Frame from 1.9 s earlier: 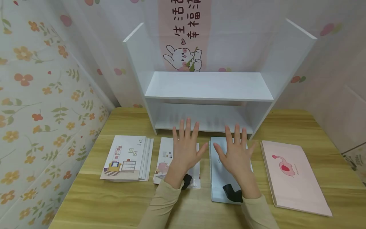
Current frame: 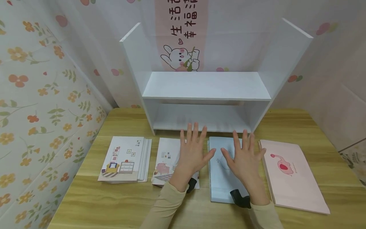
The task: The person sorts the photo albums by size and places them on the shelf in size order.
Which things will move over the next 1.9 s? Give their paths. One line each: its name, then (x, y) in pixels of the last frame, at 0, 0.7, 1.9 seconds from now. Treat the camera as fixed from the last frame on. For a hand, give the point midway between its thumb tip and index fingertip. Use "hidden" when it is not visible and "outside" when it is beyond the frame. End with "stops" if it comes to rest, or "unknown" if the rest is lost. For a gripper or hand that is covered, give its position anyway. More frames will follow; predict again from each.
left hand: (213, 138) (230, 145) (268, 171)
right hand: (230, 141) (243, 144) (280, 157)

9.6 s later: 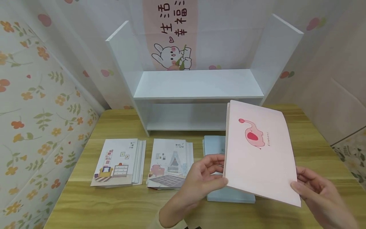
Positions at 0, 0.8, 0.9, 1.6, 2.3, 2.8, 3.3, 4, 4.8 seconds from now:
stack of pink elephant photo albums: (260, 150) (240, 149) (237, 149) (217, 145) (198, 144) (187, 144) (175, 144) (162, 143) (162, 127)
left hand: (230, 171) (212, 173) (209, 172) (190, 171) (171, 170) (160, 172) (149, 174) (135, 174) (131, 159)
right hand: (293, 179) (273, 174) (270, 174) (248, 170) (227, 165) (216, 164) (205, 163) (193, 161) (192, 148)

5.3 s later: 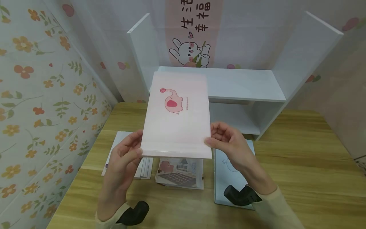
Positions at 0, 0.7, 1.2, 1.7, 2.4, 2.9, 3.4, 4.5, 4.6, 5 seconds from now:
stack of pink elephant photo albums: (178, 113) (178, 102) (178, 94) (177, 89) (177, 86) (176, 82) stops
left hand: (145, 141) (147, 124) (148, 113) (149, 105) (150, 99) (148, 95) (148, 99) (178, 128) (181, 130) (192, 139)
right hand: (208, 138) (205, 124) (204, 114) (201, 105) (200, 99) (198, 104) (198, 107) (211, 129) (212, 130) (215, 136)

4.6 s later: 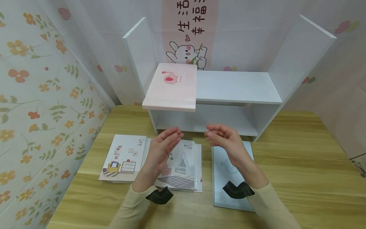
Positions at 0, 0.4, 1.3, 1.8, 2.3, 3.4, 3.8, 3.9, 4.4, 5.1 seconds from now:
stack of blue whale photo albums: (234, 173) (234, 173) (234, 173) (234, 173) (234, 173) (236, 173) (237, 175) (237, 175) (240, 178) (242, 176)
left hand: (179, 133) (189, 141) (207, 160) (213, 173) (217, 186) (215, 187) (216, 188) (216, 188) (219, 191) (218, 191)
right hand: (209, 132) (212, 138) (227, 160) (240, 168) (255, 177) (265, 191) (263, 193) (264, 193) (269, 195) (273, 197)

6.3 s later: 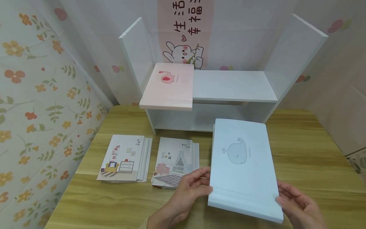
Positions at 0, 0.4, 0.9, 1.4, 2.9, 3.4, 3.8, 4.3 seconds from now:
stack of blue whale photo albums: (242, 167) (244, 162) (247, 154) (249, 144) (242, 104) (242, 96) (241, 92) (240, 88)
left hand: (214, 180) (215, 175) (216, 169) (216, 159) (214, 114) (216, 104) (215, 100) (215, 104)
right hand: (278, 191) (282, 187) (287, 181) (289, 173) unknown

